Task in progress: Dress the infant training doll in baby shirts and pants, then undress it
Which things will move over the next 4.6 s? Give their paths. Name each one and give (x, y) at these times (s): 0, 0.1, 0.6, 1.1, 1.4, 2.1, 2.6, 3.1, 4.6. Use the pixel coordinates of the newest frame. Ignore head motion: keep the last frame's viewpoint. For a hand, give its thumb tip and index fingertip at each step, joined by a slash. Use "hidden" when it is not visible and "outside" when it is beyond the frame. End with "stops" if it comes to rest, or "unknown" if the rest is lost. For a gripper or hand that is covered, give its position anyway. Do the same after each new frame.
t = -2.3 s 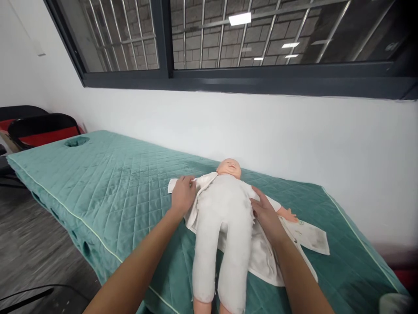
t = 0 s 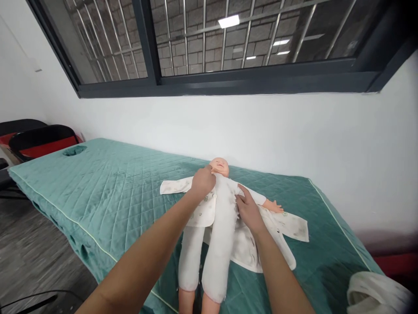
infant training doll: (219, 208) (219, 208) (218, 210) (215, 210) (216, 211) (213, 209) (210, 219) stops
white printed baby shirt: (206, 205) (206, 205) (206, 206) (204, 201) (202, 204) (199, 205) (200, 192) (242, 239) (245, 214)
left hand: (212, 175)/(213, 170) (210, 173)/(214, 167) (215, 173)/(222, 167) (180, 230)/(190, 216) (180, 228)/(185, 230) (215, 175)/(214, 177) (256, 198)/(256, 194) (258, 196)/(265, 196) (243, 200)/(244, 194)
right hand: (236, 195)/(237, 185) (236, 196)/(237, 184) (236, 196)/(237, 184) (236, 196)/(237, 185) (235, 197)/(237, 185) (232, 197)/(233, 185) (229, 197)/(229, 188) (231, 205)/(224, 194) (252, 196)/(252, 188)

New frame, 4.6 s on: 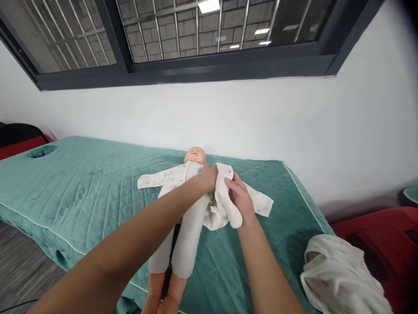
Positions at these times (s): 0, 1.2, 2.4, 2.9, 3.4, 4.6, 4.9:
infant training doll: (188, 208) (177, 196) stops
white printed baby shirt: (221, 196) (188, 187) (189, 190) (191, 188) (197, 182) (198, 182) (194, 181)
left hand: (221, 184)/(222, 179) (174, 165)/(178, 160) (154, 218)/(157, 219) (156, 188)/(163, 187) (170, 167)/(176, 166) (143, 170)/(139, 168) (144, 172)/(140, 168)
right hand: (223, 178)/(224, 171) (201, 185)/(198, 177) (213, 230)/(214, 224) (227, 193)/(223, 194) (226, 173)/(221, 175) (253, 180)/(256, 175) (236, 180)/(253, 169)

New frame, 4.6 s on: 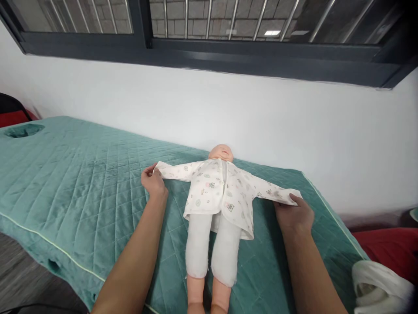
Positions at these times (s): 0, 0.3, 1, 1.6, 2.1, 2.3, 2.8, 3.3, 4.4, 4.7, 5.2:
white printed baby shirt: (221, 189) (221, 191) (222, 195) (221, 199) (220, 185) (246, 200) (259, 236) stops
white printed baby pants: (382, 290) (382, 290) (382, 290) (382, 290) (382, 290) (382, 290) (382, 290) (340, 278) (193, 202) (194, 255) (174, 218)
left hand: (158, 170)/(153, 166) (162, 173)/(158, 167) (188, 219)/(192, 203) (187, 217)/(188, 206) (188, 200)/(191, 205) (175, 198)/(178, 205) (175, 215)/(171, 217) (176, 239)/(177, 235) unknown
right hand: (288, 195)/(291, 189) (273, 194)/(292, 183) (238, 228)/(239, 220) (235, 229)/(238, 224) (254, 218)/(252, 220) (269, 220)/(266, 223) outside/(326, 299) outside unknown

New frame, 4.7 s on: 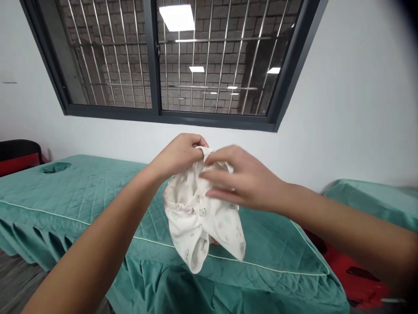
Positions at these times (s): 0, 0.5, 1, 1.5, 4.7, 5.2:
white printed baby pants: (201, 212) (187, 200) (204, 205) (201, 198) (214, 237) (209, 221)
left hand: (199, 156)/(209, 156) (199, 152)/(206, 147) (205, 181)/(202, 184) (205, 183)/(204, 188) (218, 225)/(225, 216) (218, 202)/(221, 197)
right hand: (210, 186)/(204, 179) (211, 167)/(206, 175) (214, 171)/(211, 171) (209, 161)/(203, 166) (227, 219)/(227, 219) (231, 199)/(227, 202)

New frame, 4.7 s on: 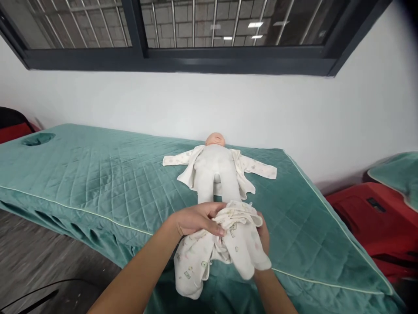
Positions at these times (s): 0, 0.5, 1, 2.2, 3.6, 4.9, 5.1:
white printed baby pants: (221, 242) (214, 218) (217, 212) (213, 211) (212, 208) (222, 221) (224, 222)
left hand: (228, 234)/(240, 214) (229, 190)/(234, 182) (226, 187)/(229, 179) (212, 191)/(212, 181) (205, 178)/(206, 179) (225, 216)/(220, 208) (219, 219)/(220, 220)
right hand: (241, 213)/(240, 210) (249, 184)/(241, 187) (242, 172)/(240, 175) (213, 174)/(216, 175) (212, 186)/(204, 183) (211, 199)/(211, 198) (215, 199)/(211, 201)

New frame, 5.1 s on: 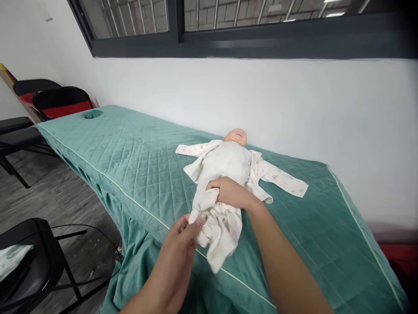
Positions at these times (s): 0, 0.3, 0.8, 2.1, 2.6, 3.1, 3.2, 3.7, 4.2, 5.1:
white printed baby shirt: (256, 171) (256, 171) (256, 171) (256, 171) (256, 171) (256, 171) (256, 171) (258, 165) (265, 176) (262, 166)
white printed baby pants: (217, 225) (218, 231) (210, 228) (213, 212) (214, 210) (218, 206) (216, 206) (217, 207) (217, 207) (215, 211)
left hand: (204, 218)/(207, 220) (193, 237)/(192, 238) (186, 221)/(184, 228) (190, 184)/(196, 179) (195, 180)/(202, 174) (193, 179)/(199, 174) (187, 167)/(190, 162) (206, 154)/(205, 156) (186, 150)/(184, 149) (213, 178)/(214, 176)
right hand: (213, 198)/(208, 199) (214, 203)/(208, 204) (205, 206)/(215, 205) (209, 189)/(217, 192) (210, 184)/(212, 182) (236, 166)/(237, 167) (233, 167)/(233, 167) (253, 166)/(260, 169) (282, 177)/(284, 177) (226, 183)/(231, 183)

